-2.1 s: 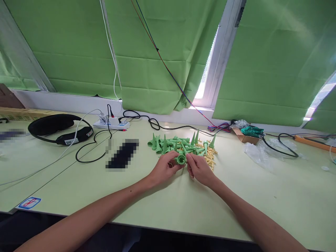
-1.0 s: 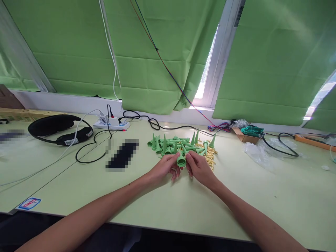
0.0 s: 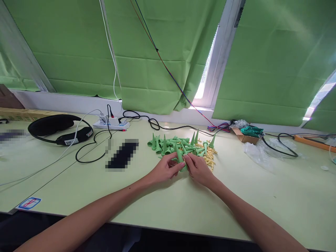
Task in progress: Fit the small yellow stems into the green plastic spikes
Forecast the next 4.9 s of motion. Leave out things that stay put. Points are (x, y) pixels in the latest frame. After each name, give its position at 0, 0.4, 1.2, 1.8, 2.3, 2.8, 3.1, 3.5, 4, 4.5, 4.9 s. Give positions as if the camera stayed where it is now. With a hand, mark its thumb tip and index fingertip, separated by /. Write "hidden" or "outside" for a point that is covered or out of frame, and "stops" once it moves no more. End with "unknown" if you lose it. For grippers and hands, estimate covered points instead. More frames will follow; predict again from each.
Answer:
green plastic spike: (181, 160) (182, 160) (181, 161) (186, 160) (185, 166) (183, 163) (182, 161) (182, 160) (183, 160) (182, 158) (181, 158)
left hand: (187, 163)/(180, 167) (186, 166)/(182, 167) (185, 165)/(187, 163) (180, 152)/(180, 160) (183, 158)/(178, 165) (184, 160)/(180, 158) (185, 163)/(179, 159) (185, 165)/(181, 161) (185, 165)/(183, 162) (185, 162)/(180, 157) (180, 151)/(181, 167)
right hand: (185, 155)/(191, 167) (184, 156)/(192, 167) (185, 153)/(191, 169) (190, 150)/(192, 162) (187, 153)/(191, 164) stops

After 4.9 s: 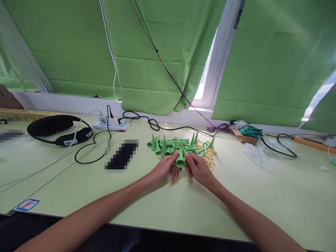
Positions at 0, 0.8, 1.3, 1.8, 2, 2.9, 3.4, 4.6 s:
green plastic spike: (181, 159) (181, 161) (181, 161) (181, 163) (182, 160) (184, 168) (182, 162) (181, 160)
left hand: (180, 152)/(181, 167) (183, 159)/(179, 166) (186, 168)/(183, 169) (184, 168)/(187, 165) (182, 165)/(182, 158) (186, 163)/(179, 166) (185, 166)/(182, 162) (182, 156)/(180, 167)
right hand: (186, 155)/(189, 168) (186, 156)/(190, 168) (184, 157)/(193, 172) (184, 155)/(190, 171) (187, 153)/(190, 167) (187, 156)/(190, 169) (187, 154)/(191, 176) (186, 156)/(188, 167)

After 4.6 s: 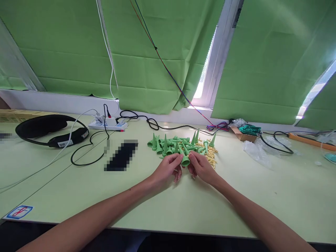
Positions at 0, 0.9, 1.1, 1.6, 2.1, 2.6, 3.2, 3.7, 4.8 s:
green plastic spike: (184, 159) (186, 157) (185, 160) (186, 162) (189, 160) (191, 167) (186, 162) (189, 159) (186, 164)
left hand: (185, 155)/(184, 166) (189, 163)/(187, 167) (189, 166)/(184, 168) (187, 167)/(189, 166) (187, 156)/(186, 170) (189, 161)/(185, 171) (190, 166)/(186, 161) (187, 156)/(186, 169) (189, 164)/(187, 168)
right hand: (189, 154)/(191, 166) (189, 154)/(194, 170) (188, 155)/(195, 174) (188, 154)/(193, 171) (192, 151)/(195, 165) (189, 154)/(194, 166) (189, 153)/(198, 173) (192, 151)/(194, 166) (187, 156)/(194, 172)

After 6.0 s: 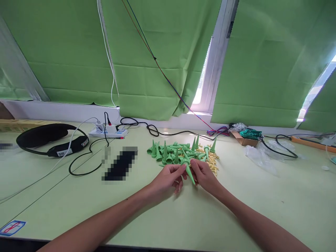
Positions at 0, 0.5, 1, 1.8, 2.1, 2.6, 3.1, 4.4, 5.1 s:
green plastic spike: (190, 172) (188, 173) (186, 169) (185, 170) (185, 171) (186, 172) (183, 167) (182, 172) (182, 174)
left hand: (187, 164)/(185, 178) (190, 173)/(180, 176) (187, 172)/(185, 172) (186, 165)/(184, 174) (186, 166)/(184, 175) (189, 176)/(180, 179) (184, 165)/(179, 174) (184, 162)/(186, 175) (185, 164)/(184, 177)
right hand: (190, 160)/(193, 175) (190, 159)/(198, 180) (188, 160)/(198, 181) (188, 163)/(192, 179) (188, 164)/(192, 179) (186, 164)/(196, 181) (186, 163)/(193, 178) (181, 178)/(190, 186) (181, 179)/(188, 187)

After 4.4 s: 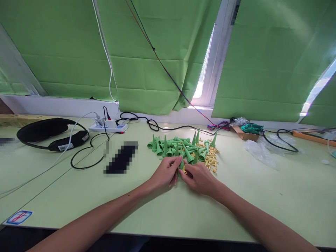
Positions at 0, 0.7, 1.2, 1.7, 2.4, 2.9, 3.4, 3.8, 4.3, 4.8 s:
left hand: (183, 156)/(186, 169) (184, 158)/(184, 171) (184, 158)/(184, 171) (184, 158)/(184, 171) (184, 158)/(186, 167) (186, 161)/(181, 165) (183, 162)/(181, 163) (184, 163)/(182, 158) (191, 182)/(190, 186) (190, 183)/(189, 190)
right hand: (181, 171)/(189, 179) (180, 173)/(187, 180) (180, 173)/(188, 181) (180, 173)/(187, 180) (180, 173)/(191, 180) (201, 148)/(209, 159) (204, 144)/(205, 148) (207, 145)/(208, 149) (209, 155)/(207, 156) (208, 158)/(206, 159)

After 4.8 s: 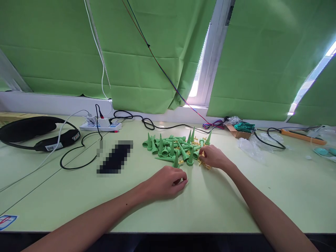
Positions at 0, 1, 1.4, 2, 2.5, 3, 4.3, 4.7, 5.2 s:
small yellow stem: hidden hidden hidden (198, 149) (198, 140) (184, 152) (180, 157) (181, 156) (184, 153)
left hand: (185, 181)/(184, 188) (187, 181)/(181, 189) (186, 181)/(180, 189) (186, 181)/(177, 187) (186, 181)/(179, 188) (184, 162)/(184, 168) (178, 156)/(175, 169) (176, 153)/(173, 165) (170, 149)/(171, 157)
right hand: (202, 157)/(200, 157) (201, 157)/(200, 159) (202, 155)/(201, 157) (198, 149)/(199, 153) (199, 141)/(199, 143) (187, 155)/(184, 153) (183, 159)/(181, 160) (185, 156)/(182, 158) (187, 154)/(184, 154)

